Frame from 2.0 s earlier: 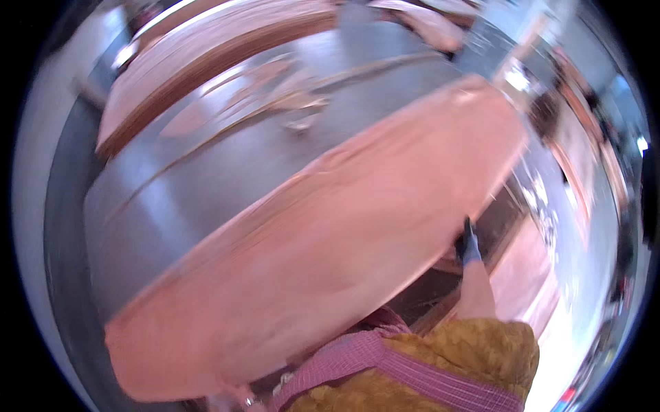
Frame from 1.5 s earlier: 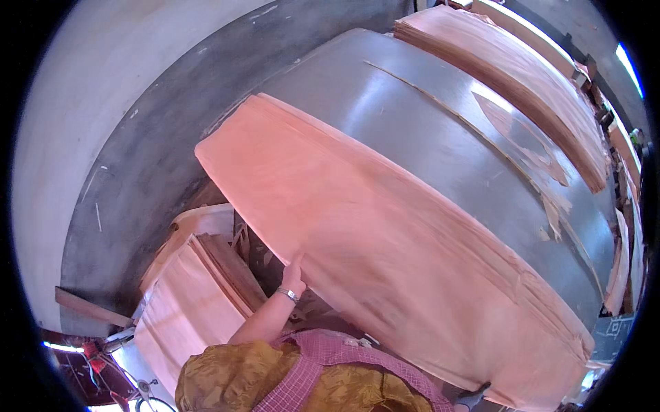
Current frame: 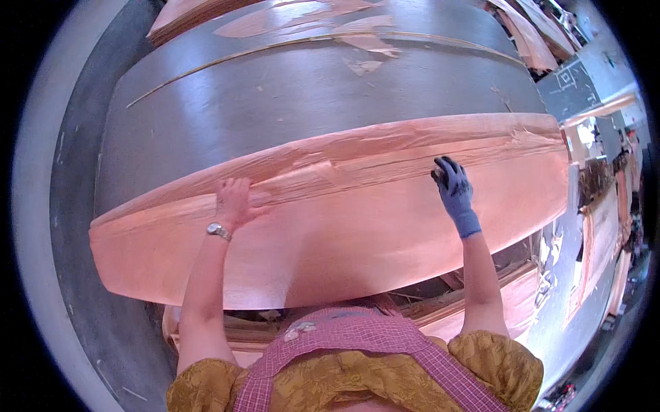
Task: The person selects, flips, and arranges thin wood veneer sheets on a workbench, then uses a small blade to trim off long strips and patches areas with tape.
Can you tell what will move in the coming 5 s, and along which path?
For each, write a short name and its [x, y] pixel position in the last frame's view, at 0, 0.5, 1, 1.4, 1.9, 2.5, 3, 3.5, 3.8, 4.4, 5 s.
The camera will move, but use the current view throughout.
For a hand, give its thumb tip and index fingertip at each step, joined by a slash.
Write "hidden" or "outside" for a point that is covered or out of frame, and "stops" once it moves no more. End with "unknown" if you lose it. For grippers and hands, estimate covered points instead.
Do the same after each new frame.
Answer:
large pink veneer sheet: [340, 216] [359, 210] [364, 254] [372, 239] [376, 214] [378, 211] [386, 209] [376, 201] [349, 176] [333, 148] [299, 134]
small metal blade: [435, 175] [447, 170] [471, 278] [437, 302] [470, 252] [474, 249] [474, 255] [525, 212] [494, 127] [439, 55] [497, 176]
left hand: [271, 209]/[252, 185] [254, 234]/[246, 224] [278, 347]/[274, 343] [296, 330]/[295, 326] [229, 296]/[250, 279] [225, 303]/[239, 286] [206, 299]/[218, 287] [180, 271]/[187, 268] [138, 189]/[142, 192] [188, 73]/[189, 82] [176, 187]/[160, 187]
right hand: [436, 174]/[440, 161] [453, 185]/[451, 163] [478, 284]/[480, 275] [442, 304]/[443, 300] [479, 242]/[471, 242] [494, 239]/[479, 238] [495, 223]/[492, 227] [517, 195]/[523, 195] [515, 101]/[523, 105] [441, 26]/[446, 35] [490, 173]/[498, 172]

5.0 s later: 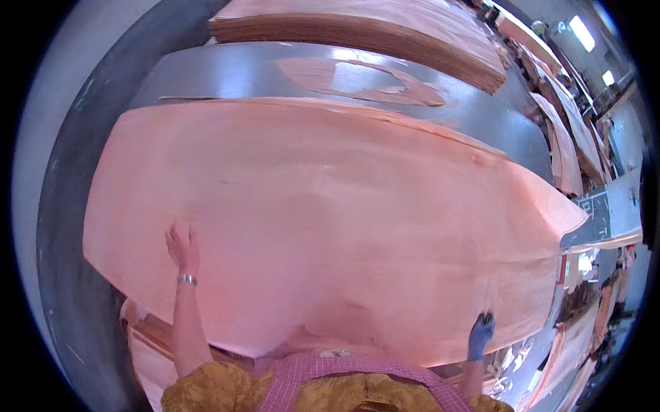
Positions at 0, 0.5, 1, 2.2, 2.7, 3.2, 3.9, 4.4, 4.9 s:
large pink veneer sheet: [330, 221] [292, 260] [178, 233] [147, 216] [404, 215] stops
veneer offcut with a thin tail: hidden [140, 311] [140, 311] [140, 311] [140, 311] [140, 311] [133, 304] [110, 303] [35, 227]
small metal blade: [487, 316] [451, 346] [228, 319] [120, 253] [98, 229] hidden hidden [103, 236] [133, 290]
left hand: [195, 228]/[179, 219] [206, 315]/[195, 307] [116, 266]/[113, 264] [107, 269]/[117, 277] [125, 291]/[130, 290] [158, 292]/[158, 291] [163, 293]/[162, 292] [105, 301]/[104, 298] unknown
right hand: [482, 313]/[490, 312] [446, 342]/[461, 340] [226, 315]/[224, 303] [122, 251]/[117, 241] [97, 230]/[96, 219] [99, 217]/[101, 207] [102, 225]/[104, 211] [104, 236]/[101, 225] [132, 294]/[131, 280]

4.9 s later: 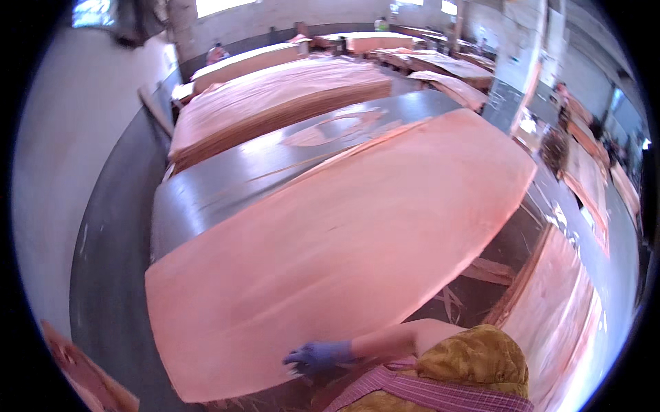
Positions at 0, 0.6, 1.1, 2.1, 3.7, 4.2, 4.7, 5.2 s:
large pink veneer sheet: [345, 242] [345, 242] [345, 242] [345, 242] [483, 164] [478, 166] [473, 160] [473, 160]
long thin bamboo stick: hidden hidden hidden hidden [503, 102] [503, 102] [479, 92] [442, 71]
veneer offcut with a thin tail: [88, 376] [326, 137] [437, 143] [484, 146] [472, 156] stops
small metal blade: [294, 369] [490, 362] [513, 343] [534, 179] hidden [508, 143] [464, 120] [438, 103]
left hand: [62, 306]/[49, 296] [348, 131]/[353, 111] [415, 128]/[416, 114] [495, 152]/[495, 144] [524, 167]/[515, 157] [517, 161]/[508, 162] [513, 158]/[511, 161] [498, 143]/[497, 146]
right hand: [297, 372]/[283, 361] [486, 361]/[487, 363] [508, 342]/[507, 342] [532, 180]/[532, 177] [542, 178]/[539, 178] [508, 143]/[505, 143] [463, 120]/[458, 114] [440, 104]/[434, 102]

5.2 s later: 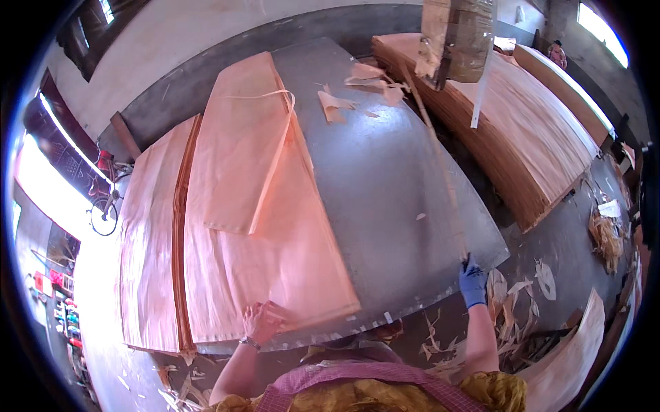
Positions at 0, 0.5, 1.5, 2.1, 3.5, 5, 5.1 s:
large pink veneer sheet: [258, 196] [258, 196] [258, 196] [255, 219] [213, 218] [309, 170] [306, 174]
long thin bamboo stick: [435, 144] [366, 167] [236, 211] [213, 238] [212, 330] [478, 225] [476, 231]
small metal blade: [465, 264] [419, 287] [311, 322] [302, 300] [220, 315] [483, 241] [482, 246]
left hand: [279, 321]/[268, 302] [281, 316]/[271, 307] [296, 318]/[299, 315] [259, 335]/[261, 342] [214, 333]/[219, 337] [278, 301]/[284, 305] [279, 305]/[284, 308]
right hand: [460, 264]/[469, 254] [415, 286]/[419, 279] [305, 323]/[310, 309] [299, 300]/[311, 279] [211, 316]/[220, 323] [476, 222]/[477, 229] [476, 230]/[479, 239]

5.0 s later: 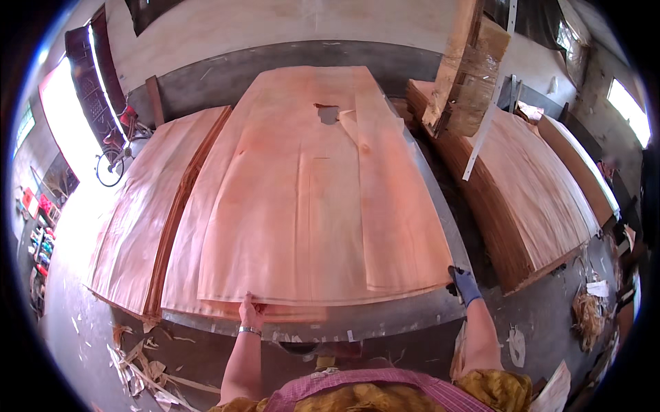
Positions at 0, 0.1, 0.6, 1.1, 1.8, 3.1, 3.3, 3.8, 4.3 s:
large pink veneer sheet: [309, 185] [308, 187] [353, 190] [372, 192] [320, 209] stops
long thin bamboo stick: [453, 273] [449, 280] [459, 284] [467, 299] [456, 304] [521, 194] [515, 174] stops
veneer offcut with a thin tail: [397, 211] [397, 211] [397, 211] [397, 211] [417, 238] [399, 245] stops
small metal blade: [453, 287] [451, 293] [471, 290] [479, 299] [477, 313] [544, 236] [526, 206] [435, 246] [417, 241]
left hand: [247, 293]/[251, 299] [246, 297]/[250, 302] [290, 306]/[294, 311] [305, 319]/[306, 321] [453, 267]/[448, 269] [444, 219]/[438, 211] [431, 191]/[423, 182] [407, 163]/[399, 155] [410, 159]/[394, 157]
right hand: [450, 268]/[450, 276] [449, 276]/[450, 286] [470, 276]/[470, 287] [477, 294]/[474, 300] [474, 310]/[474, 314] [543, 232]/[545, 233] [525, 205]/[525, 203] [435, 246]/[434, 248] [415, 240]/[416, 242]

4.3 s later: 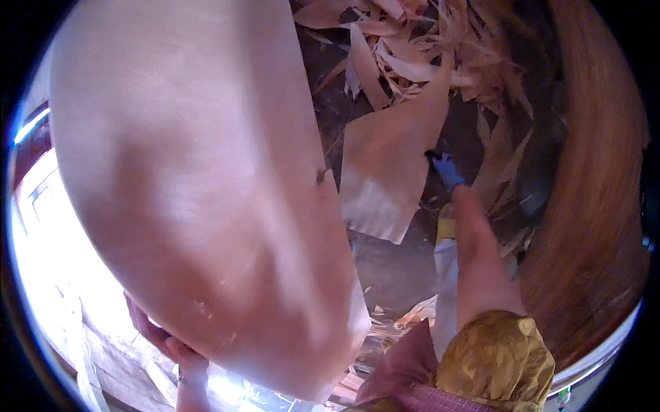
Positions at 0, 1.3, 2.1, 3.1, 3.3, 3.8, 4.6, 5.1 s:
veneer offcut with a thin tail: [392, 165] hidden hidden [83, 125] [82, 122] [93, 131] [94, 134] [94, 128]
small metal blade: [432, 157] hidden hidden [64, 54] [65, 55] [63, 69] [94, 192] [108, 196]

